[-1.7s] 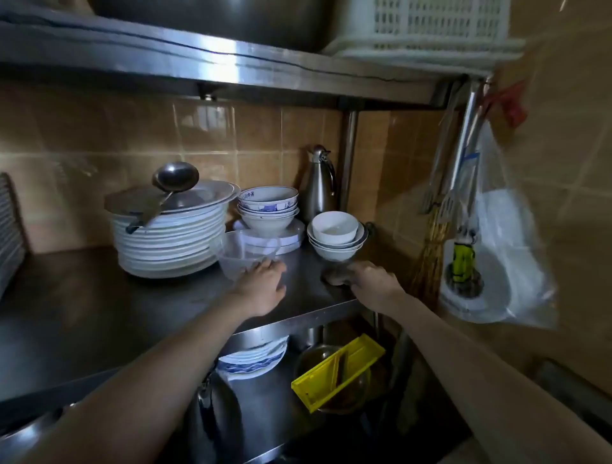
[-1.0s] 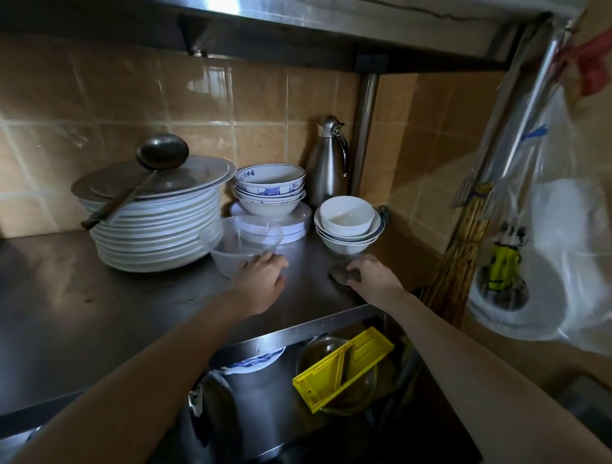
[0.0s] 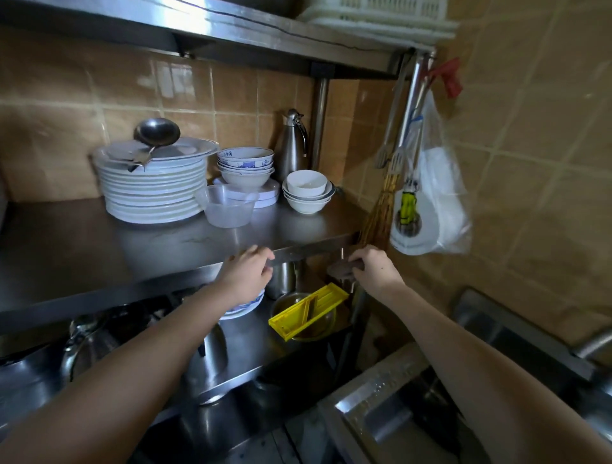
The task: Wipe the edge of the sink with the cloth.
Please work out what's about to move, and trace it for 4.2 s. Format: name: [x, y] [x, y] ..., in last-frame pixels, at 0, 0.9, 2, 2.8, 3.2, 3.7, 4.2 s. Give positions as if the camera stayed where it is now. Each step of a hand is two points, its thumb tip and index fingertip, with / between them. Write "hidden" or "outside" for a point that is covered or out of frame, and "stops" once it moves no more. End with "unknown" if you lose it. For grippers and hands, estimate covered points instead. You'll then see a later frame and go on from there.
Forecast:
brown cleaning cloth: [343, 269] [372, 379] [364, 381] [375, 382] [366, 389] [398, 366] [363, 395]
left hand: [269, 265]/[270, 255] [316, 382]/[314, 368] [341, 413]/[329, 394] [338, 413]/[326, 395] [337, 414]/[326, 395] [342, 408]/[332, 390] [343, 392]/[342, 385]
right hand: [359, 263]/[350, 259] [385, 381]/[378, 373] [366, 387]/[366, 372] [378, 393]/[375, 381] [369, 406]/[365, 393] [401, 376]/[399, 365] [364, 411]/[358, 402]

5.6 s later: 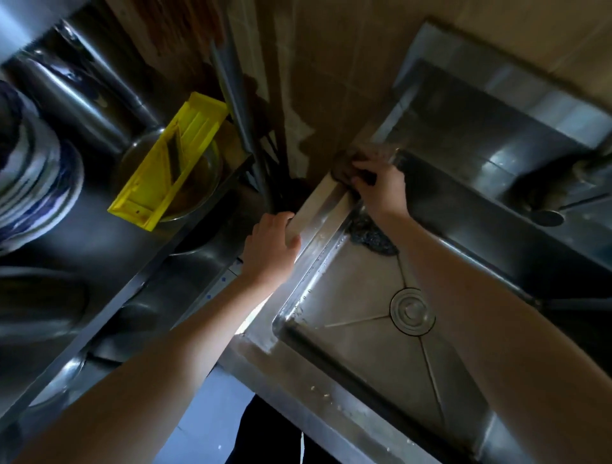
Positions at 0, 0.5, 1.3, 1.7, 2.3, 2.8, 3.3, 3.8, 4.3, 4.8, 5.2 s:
brown cleaning cloth: [355, 166] [370, 149] [389, 121] [430, 136] [409, 133] [465, 157] [461, 156] [415, 130] [373, 138] [393, 120] [471, 162]
left hand: [298, 235]/[291, 215] [309, 224]/[304, 198] [340, 183]/[343, 152] [355, 175]/[363, 150] [353, 171]/[363, 146] [353, 170]/[363, 145] [353, 170]/[364, 145] [349, 177]/[358, 147] [339, 186]/[340, 160] [336, 187]/[341, 158] [340, 185]/[342, 156]
right hand: [355, 181]/[354, 163] [371, 162]/[371, 146] [390, 135]/[386, 122] [440, 157]/[437, 140] [414, 150]/[405, 136] [477, 178]/[470, 159] [481, 180]/[470, 162] [426, 146]/[417, 129] [379, 160]/[368, 143] [408, 138]/[395, 127] [490, 186]/[481, 165]

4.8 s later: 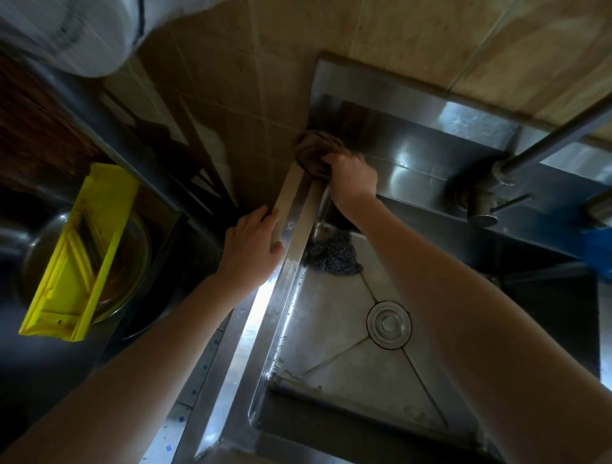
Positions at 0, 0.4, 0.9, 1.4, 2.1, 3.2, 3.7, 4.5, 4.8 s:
brown cleaning cloth: [318, 154] [403, 177] [329, 157] [287, 214] [232, 362] [256, 452] outside outside outside
left hand: [278, 240]/[276, 208] [282, 238]/[277, 205] [276, 241]/[271, 208] [248, 296]/[241, 259] [195, 406]/[196, 377] [215, 426]/[224, 389] outside/[259, 404] outside/[294, 426] outside/[317, 435]
right hand: [338, 170]/[322, 160] [426, 198]/[412, 178] [340, 173]/[324, 159] [298, 239]/[282, 222] [266, 390]/[235, 376] outside/[257, 457] outside/[322, 462] outside outside

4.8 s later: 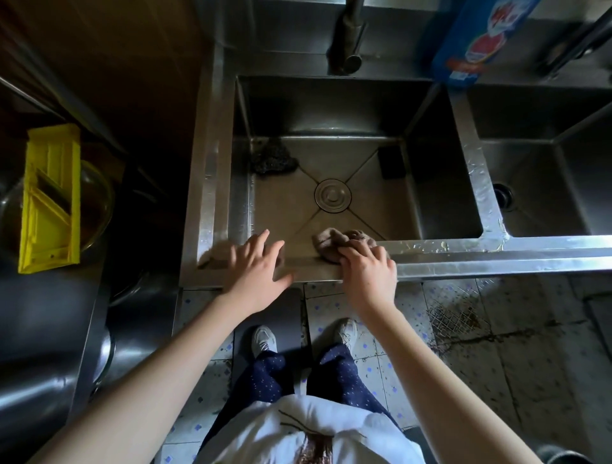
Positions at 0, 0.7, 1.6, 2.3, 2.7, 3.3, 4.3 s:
brown cleaning cloth: [339, 245] [384, 244] [361, 245] [259, 247] [292, 246] [394, 244] [484, 237]
left hand: [297, 270]/[282, 236] [348, 264]/[333, 232] [300, 262]/[279, 230] [234, 272]/[214, 235] [258, 274]/[241, 236] [336, 275]/[316, 239] [419, 262]/[398, 234]
right hand: [348, 262]/[342, 252] [387, 262]/[381, 253] [361, 262]/[356, 253] [257, 271]/[256, 262] [297, 264]/[295, 257] [400, 260]/[396, 252] [490, 258]/[482, 248]

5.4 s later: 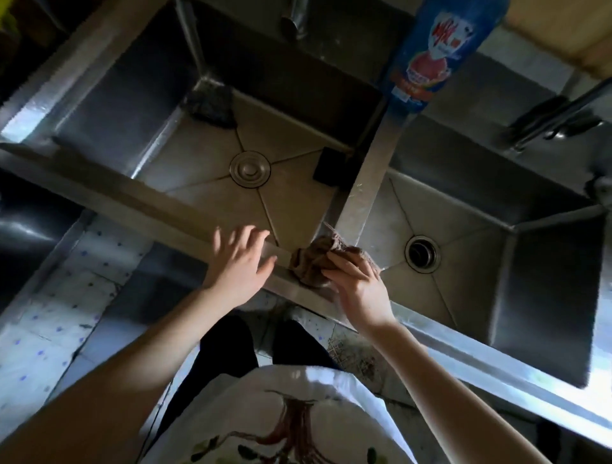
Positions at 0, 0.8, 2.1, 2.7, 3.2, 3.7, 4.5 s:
brown cleaning cloth: [323, 260] [347, 223] [366, 153] [348, 194] [368, 128] [335, 212] [319, 243]
left hand: [270, 259]/[262, 236] [284, 257]/[273, 247] [317, 249]/[303, 244] [307, 254]/[294, 246] [293, 252]/[280, 245] [284, 254]/[272, 246] [257, 263]/[250, 245]
right hand: [331, 288]/[325, 274] [365, 244]/[347, 234] [382, 163]/[370, 157] [367, 204]/[354, 199] [379, 134]/[368, 128] [345, 231]/[336, 222] [312, 256]/[302, 250]

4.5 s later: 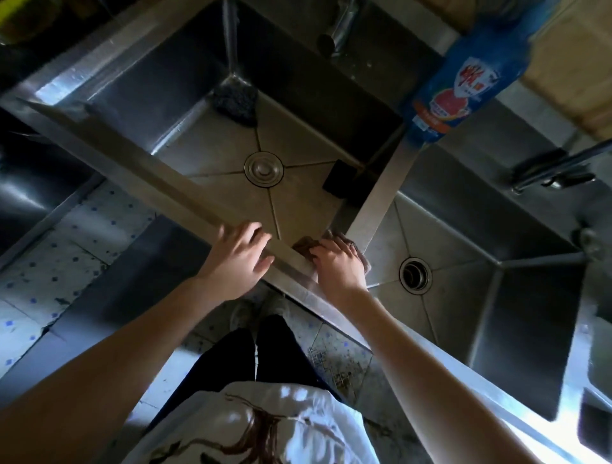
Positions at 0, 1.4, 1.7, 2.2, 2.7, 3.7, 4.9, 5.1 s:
brown cleaning cloth: [327, 249] [351, 201] [351, 199] [344, 209] [352, 198] [330, 227] [252, 224] [290, 253]
left hand: [267, 259]/[262, 241] [276, 242]/[270, 237] [275, 242]/[270, 237] [274, 243]/[271, 238] [275, 241]/[273, 238] [231, 238]/[233, 223] [188, 183]/[193, 180] [191, 183]/[198, 181]
right hand: [320, 260]/[310, 253] [345, 194]/[351, 194] [345, 198]/[353, 192] [341, 201]/[349, 202] [343, 199]/[353, 193] [329, 223]/[333, 225] [246, 222]/[239, 220] [287, 252]/[283, 251]

